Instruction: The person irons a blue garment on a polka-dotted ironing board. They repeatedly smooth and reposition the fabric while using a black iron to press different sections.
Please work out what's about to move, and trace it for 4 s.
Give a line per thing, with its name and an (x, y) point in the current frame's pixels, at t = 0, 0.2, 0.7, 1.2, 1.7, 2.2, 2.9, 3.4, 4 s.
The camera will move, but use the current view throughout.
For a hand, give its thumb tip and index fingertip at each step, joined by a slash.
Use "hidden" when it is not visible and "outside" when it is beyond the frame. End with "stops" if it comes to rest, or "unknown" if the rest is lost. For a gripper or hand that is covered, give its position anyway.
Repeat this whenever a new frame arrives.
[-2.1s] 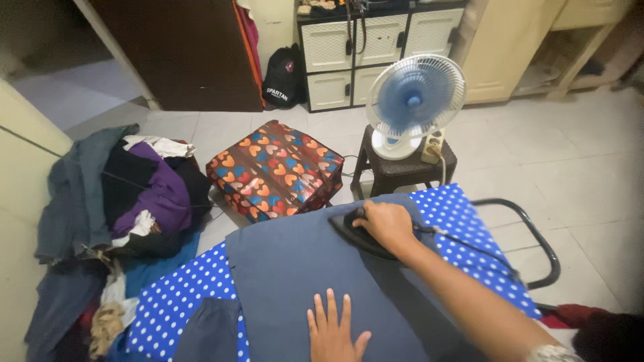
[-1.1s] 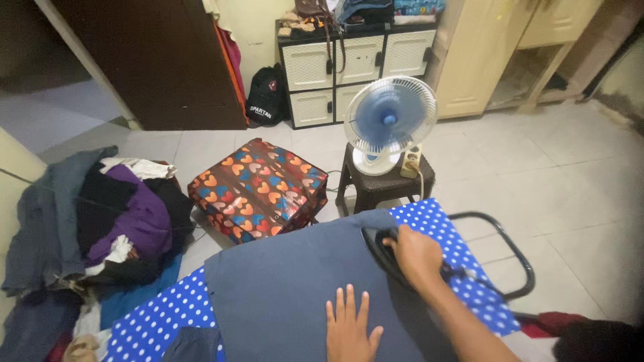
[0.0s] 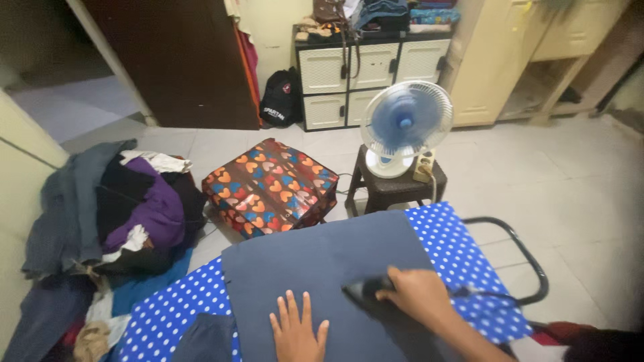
black iron: (384, 300) (357, 252) (352, 301) (299, 355) (265, 337) (263, 291) (322, 306) (256, 274) (315, 259)
blue-gray garment: (327, 287) (327, 287) (319, 320) (327, 319) (317, 319) (314, 326) (303, 324) (303, 324) (323, 291)
left hand: (325, 321)/(304, 291) (323, 326)/(303, 294) (251, 358)/(224, 342) outside outside outside/(241, 361) (276, 323)/(248, 303) (261, 312)/(246, 303) (234, 246)/(222, 253)
right hand: (379, 297)/(397, 283) (347, 240)/(366, 235) (344, 298)/(357, 282) outside/(306, 338) (259, 339)/(274, 317) (246, 286)/(263, 272) (308, 298)/(327, 285) (241, 266)/(255, 253) (301, 248)/(321, 240)

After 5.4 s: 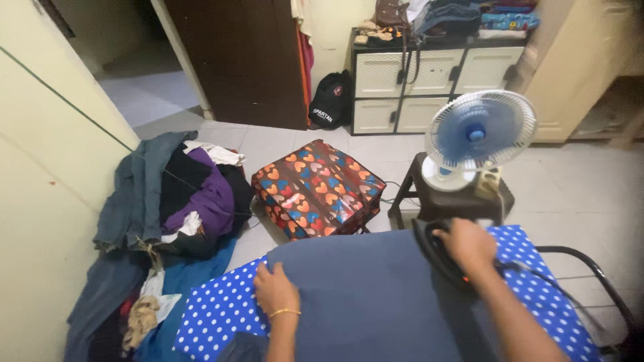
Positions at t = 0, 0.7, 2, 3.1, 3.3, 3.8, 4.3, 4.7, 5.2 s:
black iron: (445, 256) (463, 266) (629, 309) (614, 308) (614, 308) (611, 306) (619, 272) (481, 341) (433, 279)
blue-gray garment: (377, 300) (375, 300) (375, 300) (405, 321) (405, 324) (419, 313) stops
left hand: (284, 276)/(280, 263) (415, 306)/(390, 271) (387, 285)/(376, 261) outside/(313, 342) outside/(310, 357) (360, 359)/(347, 324) outside/(395, 322) (414, 345)/(398, 308) (421, 350)/(405, 312)
right hand: (434, 232)/(451, 232) (452, 246)/(473, 250) (543, 261)/(555, 250) outside/(542, 330) outside/(546, 348) (596, 328)/(612, 313) (626, 260)/(634, 240) (494, 334)/(502, 322) (427, 256)/(441, 255)

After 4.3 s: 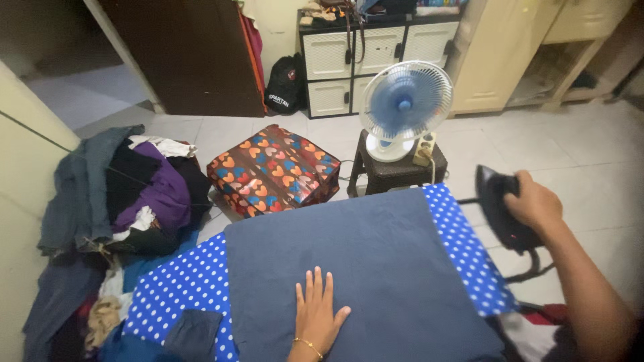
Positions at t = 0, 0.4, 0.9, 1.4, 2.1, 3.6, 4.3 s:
black iron: (507, 209) (392, 279) (357, 235) (367, 276) (390, 214) (430, 236) (399, 225)
left hand: (347, 309)/(326, 277) (343, 293)/(329, 264) (351, 297)/(337, 267) (346, 294)/(331, 267) (358, 298)/(346, 266) (392, 268)/(372, 239) (374, 264)/(355, 236)
right hand: (509, 198)/(516, 181) (401, 270)/(408, 260) (350, 215)/(362, 213) (365, 266)/(377, 252) (385, 188)/(394, 188) (428, 214)/(442, 211) (390, 204)/(406, 204)

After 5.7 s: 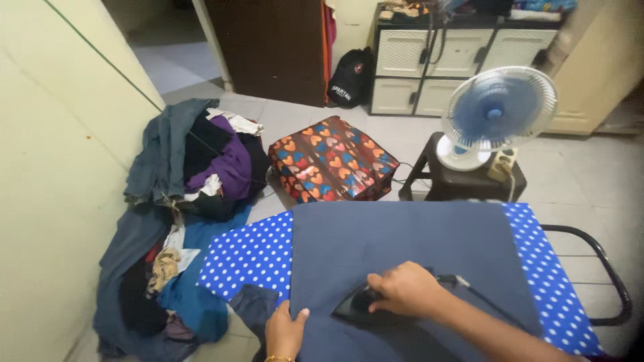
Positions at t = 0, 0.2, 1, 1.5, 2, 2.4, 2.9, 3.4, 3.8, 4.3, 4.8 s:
black iron: (376, 305) (375, 267) (314, 289) (314, 229) (322, 304) (319, 260) (343, 270) (389, 250) (403, 228) (492, 270) (617, 270)
blue-gray garment: (404, 282) (406, 281) (402, 273) (401, 272) (406, 271) (406, 270) (398, 270) stops
left hand: (307, 310)/(289, 303) (308, 313)/(290, 308) (297, 318)/(288, 321) (296, 323)/(289, 324) (298, 323)/(288, 323) (295, 326)/(285, 328) (298, 294)/(294, 277) (336, 269)/(318, 243) (339, 262)/(321, 244) (432, 294)/(421, 261) (498, 311)/(493, 278)
right hand: (371, 310)/(382, 287) (364, 262)/(380, 247) (308, 294)/(320, 273) (300, 212)/(315, 203) (309, 303)/(325, 288) (305, 249)/(320, 241) (334, 264)/(348, 254) (380, 242)/(399, 236) (390, 207)/(406, 206) (485, 254)/(509, 256) (601, 243)/(625, 247)

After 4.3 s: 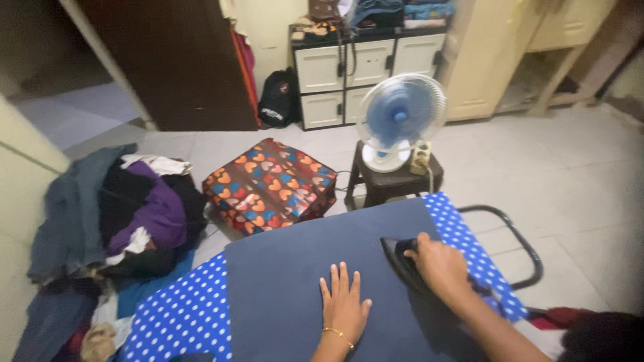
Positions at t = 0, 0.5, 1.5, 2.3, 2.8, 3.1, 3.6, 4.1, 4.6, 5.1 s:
black iron: (413, 266) (510, 236) (508, 246) (508, 246) (497, 240) (503, 239) (396, 296) (363, 242) (386, 283) (396, 244)
left hand: (369, 303)/(354, 273) (427, 302)/(418, 271) (256, 286)/(237, 273) outside/(256, 357) (341, 318)/(326, 282) (373, 337)/(350, 297) (356, 306)/(332, 279) (358, 310)/(343, 280) (349, 296)/(336, 276) (372, 278)/(356, 251)
right hand: (405, 252)/(425, 248) (494, 216)/(511, 215) (432, 243)/(430, 225) (481, 322)/(452, 289) (494, 233)/(494, 212) (499, 221)/(500, 199) (384, 284)/(402, 276) (350, 223)/(366, 220) (378, 271)/(394, 267) (386, 226)/(402, 224)

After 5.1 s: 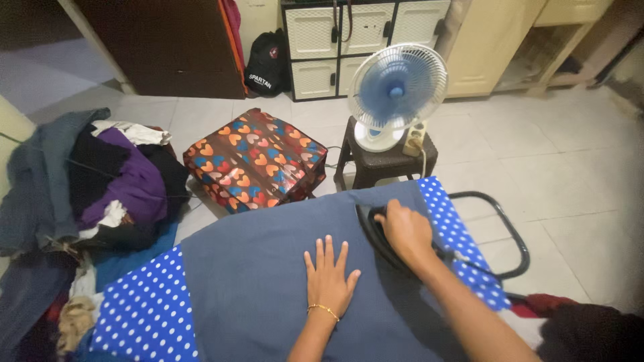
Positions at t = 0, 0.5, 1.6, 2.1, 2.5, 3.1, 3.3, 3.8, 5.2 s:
black iron: (386, 237) (420, 216) (430, 215) (407, 269) (385, 218) (312, 321) (304, 285) (297, 265) outside
blue-gray garment: (317, 277) (317, 277) (317, 277) (317, 277) (317, 277) (332, 296) (327, 297) (320, 297) (296, 298)
left hand: (358, 272)/(343, 242) (358, 270)/(343, 242) (355, 270)/(341, 241) (326, 275)/(311, 247) (293, 279)/(279, 257) (216, 311)/(201, 311) (210, 321)/(194, 321) (212, 344)/(201, 342) (152, 350)/(148, 345)
right hand: (377, 217)/(394, 216) (414, 188)/(431, 191) (420, 189)/(437, 193) (399, 251)/(420, 251) (371, 194)/(388, 190) (309, 327)/(320, 303) (291, 279)/(306, 262) (280, 253)/(295, 240) outside/(226, 353)

